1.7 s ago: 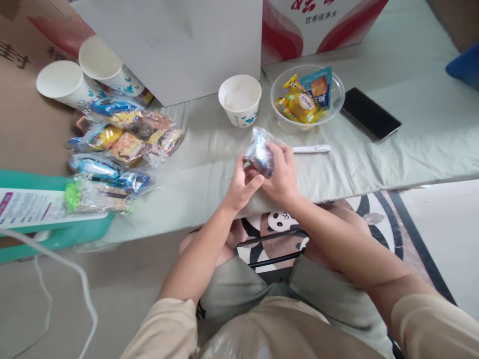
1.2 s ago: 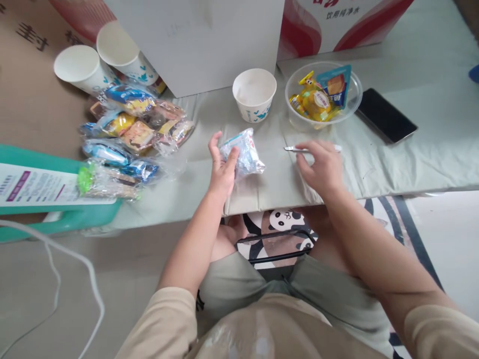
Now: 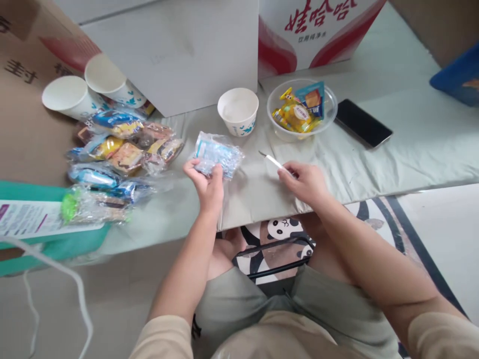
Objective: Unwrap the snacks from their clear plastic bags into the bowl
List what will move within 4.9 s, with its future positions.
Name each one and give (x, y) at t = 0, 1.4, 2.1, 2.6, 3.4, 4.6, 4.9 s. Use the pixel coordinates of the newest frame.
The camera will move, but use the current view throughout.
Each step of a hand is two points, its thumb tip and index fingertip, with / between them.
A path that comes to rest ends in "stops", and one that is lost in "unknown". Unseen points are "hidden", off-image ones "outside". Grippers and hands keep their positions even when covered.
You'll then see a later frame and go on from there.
chocolate pie and light blue biscuit packets: (218, 156) (249, 178) (260, 176) (324, 95) (305, 103) (306, 107) (306, 107)
clear plastic bag: (219, 156) (237, 193) (244, 185) (249, 188) (256, 190) (244, 188) (248, 182)
white craft knife: (278, 165) (310, 158) stops
left hand: (222, 162)/(205, 160) (204, 172)/(204, 180) (227, 172)/(223, 184) (215, 166)/(213, 175) (229, 164)/(225, 172) (221, 177)/(219, 185) (219, 164)/(222, 174)
right hand: (278, 171)/(279, 176) (276, 198)/(274, 200) (255, 189)/(248, 165) (316, 95)/(316, 82) (303, 91)/(310, 65) (278, 179)/(267, 170) (291, 232)/(274, 223)

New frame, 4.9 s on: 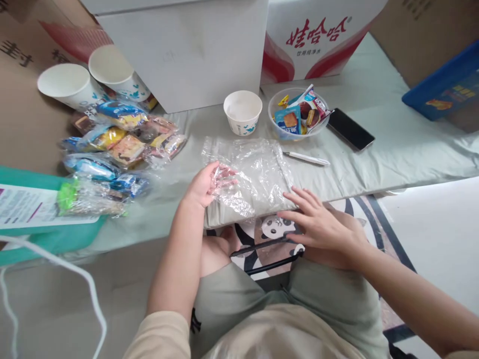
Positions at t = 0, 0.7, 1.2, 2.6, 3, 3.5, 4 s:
clear plastic bag: (251, 177) (242, 169) (251, 169) (267, 170) (260, 174) (261, 175) (256, 187)
left hand: (223, 160)/(226, 170) (227, 185)/(230, 169) (217, 169)/(217, 173) (222, 160)/(218, 164) (215, 170)/(215, 171) (227, 172)/(215, 163) (231, 173)/(227, 170)
right hand: (290, 225)/(275, 215) (300, 174)/(301, 174) (297, 178)/(295, 176) (311, 159)/(320, 152) (300, 171)/(306, 156) (294, 175)/(297, 156) (270, 179)/(264, 152)

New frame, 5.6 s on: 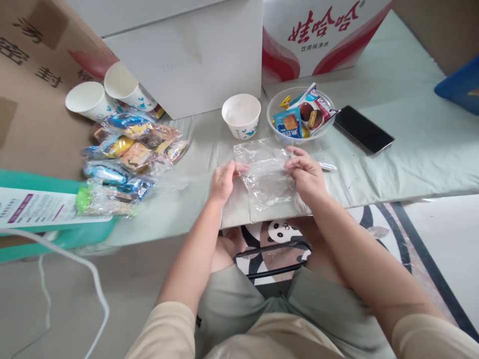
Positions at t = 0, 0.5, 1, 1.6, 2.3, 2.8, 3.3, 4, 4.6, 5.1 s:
clear plastic bag: (266, 175) (260, 176) (254, 182) (267, 170) (266, 181) (264, 177) (267, 176) (227, 151) (242, 110) (241, 114)
left hand: (235, 161)/(247, 172) (238, 165)/(239, 166) (243, 177)/(241, 153) (250, 172)/(254, 168) (253, 175)/(252, 171) (251, 180)/(246, 166) (271, 180)/(268, 169) (224, 154)/(219, 156) (239, 123)/(240, 122) (259, 106)/(252, 101)
right hand: (289, 171)/(284, 167) (285, 182)/(276, 185) (262, 178)/(267, 170) (282, 171)/(280, 166) (285, 172)/(280, 171) (277, 176)/(283, 165) (269, 179)/(275, 182) (268, 164)/(267, 168) (265, 165)/(264, 169) (263, 164)/(262, 169)

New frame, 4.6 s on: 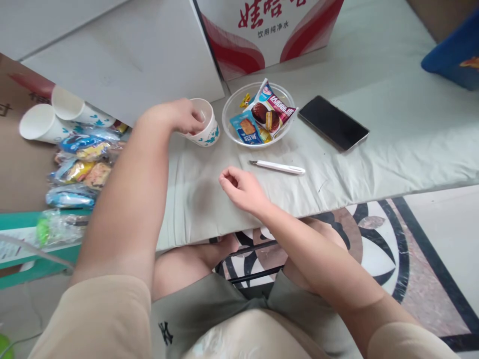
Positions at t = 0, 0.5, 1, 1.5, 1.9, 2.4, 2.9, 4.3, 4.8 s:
dark blue snack packets: (101, 212) (101, 212) (101, 212) (102, 215) (102, 219) (154, 209) (191, 200) (204, 200) (202, 207)
clear plastic bag: (105, 212) (105, 212) (105, 212) (105, 214) (108, 216) (152, 208) (187, 196) (210, 199) (208, 209)
left hand: (197, 133)/(201, 131) (214, 114)/(207, 108) (130, 181)/(130, 176) (140, 208)/(121, 192) (126, 219)/(112, 204) (138, 205)/(139, 198) (162, 190)/(163, 186) (213, 204)/(213, 185) (205, 220)/(211, 194)
right hand: (221, 181)/(222, 186) (219, 181)/(221, 185) (212, 188)/(215, 192) (203, 204)/(208, 206) (200, 207)/(206, 208) (203, 206)/(204, 200) (197, 198)/(198, 192) (195, 194)/(217, 191) (206, 190)/(224, 183)

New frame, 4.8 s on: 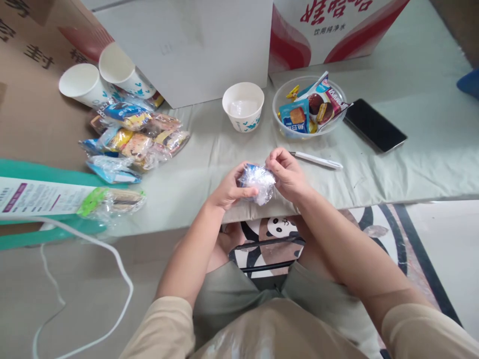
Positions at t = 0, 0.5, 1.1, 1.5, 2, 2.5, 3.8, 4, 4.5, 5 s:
white craft knife: (316, 161) (316, 161) (316, 161) (315, 159) (279, 174) (268, 179) (306, 163) stops
dark blue snack packets: (254, 181) (252, 177) (259, 179) (255, 171) (254, 170) (252, 169) (256, 175) (256, 173) (251, 173) (251, 173)
clear plastic bag: (259, 183) (257, 176) (264, 179) (258, 169) (256, 167) (258, 168) (273, 176) (273, 171) (257, 173) (257, 171)
wrapped green and yellow cracker packet: (112, 202) (112, 202) (112, 202) (112, 202) (112, 202) (112, 202) (112, 202) (112, 202) (112, 202) (162, 195)
left hand: (259, 193)/(256, 173) (255, 184)/(251, 168) (265, 184)/(258, 167) (260, 168)/(244, 153) (246, 161)/(243, 153) (250, 163)/(245, 155) (265, 176)/(257, 166) (251, 162)/(244, 162) (195, 198)/(193, 189) (171, 205)/(159, 193)
right hand: (268, 162)/(271, 163) (279, 163)/(281, 155) (274, 180)/(265, 164) (318, 166)/(320, 157) (280, 182)/(276, 189) (269, 189)/(266, 196) (287, 180)/(282, 177) (295, 176)/(293, 177) (291, 175)/(291, 176) (287, 180)/(285, 181)

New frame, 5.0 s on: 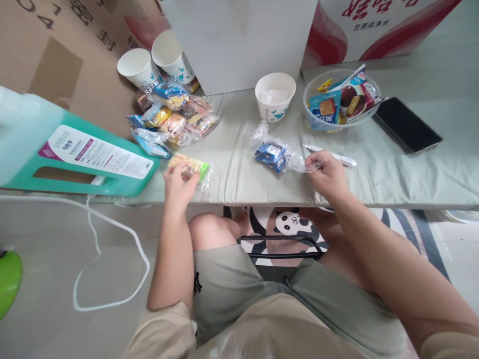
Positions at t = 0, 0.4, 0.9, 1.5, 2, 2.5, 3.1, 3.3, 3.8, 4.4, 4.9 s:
dark blue snack packets: (272, 156) (272, 156) (272, 156) (272, 156) (273, 161) (332, 102) (328, 90) (325, 88) (324, 100) stops
clear plastic bag: (281, 153) (287, 155) (265, 150) (279, 163) (269, 178) (290, 180) (292, 178) (288, 176) (294, 171) (272, 166) (273, 162)
wrapped green and yellow cracker packet: (189, 169) (189, 158) stops
left hand: (196, 178)/(186, 166) (268, 143)/(257, 126) (234, 148)/(227, 134) (253, 157)/(245, 141) (242, 167)/(251, 151) (248, 159)/(258, 145) (254, 156)/(261, 140) (255, 154)/(261, 138) (260, 145)/(265, 135) (243, 140)/(240, 141) (252, 170)/(249, 161)
right hand: (308, 166)/(306, 167) (326, 165)/(320, 164) (296, 168)/(289, 154) (271, 194)/(264, 188) (279, 169)/(272, 155) (337, 101)/(346, 98) (321, 82)/(328, 67) (327, 77)/(323, 68) (330, 82)/(314, 74) (279, 210)/(272, 202) (318, 174)/(312, 178)

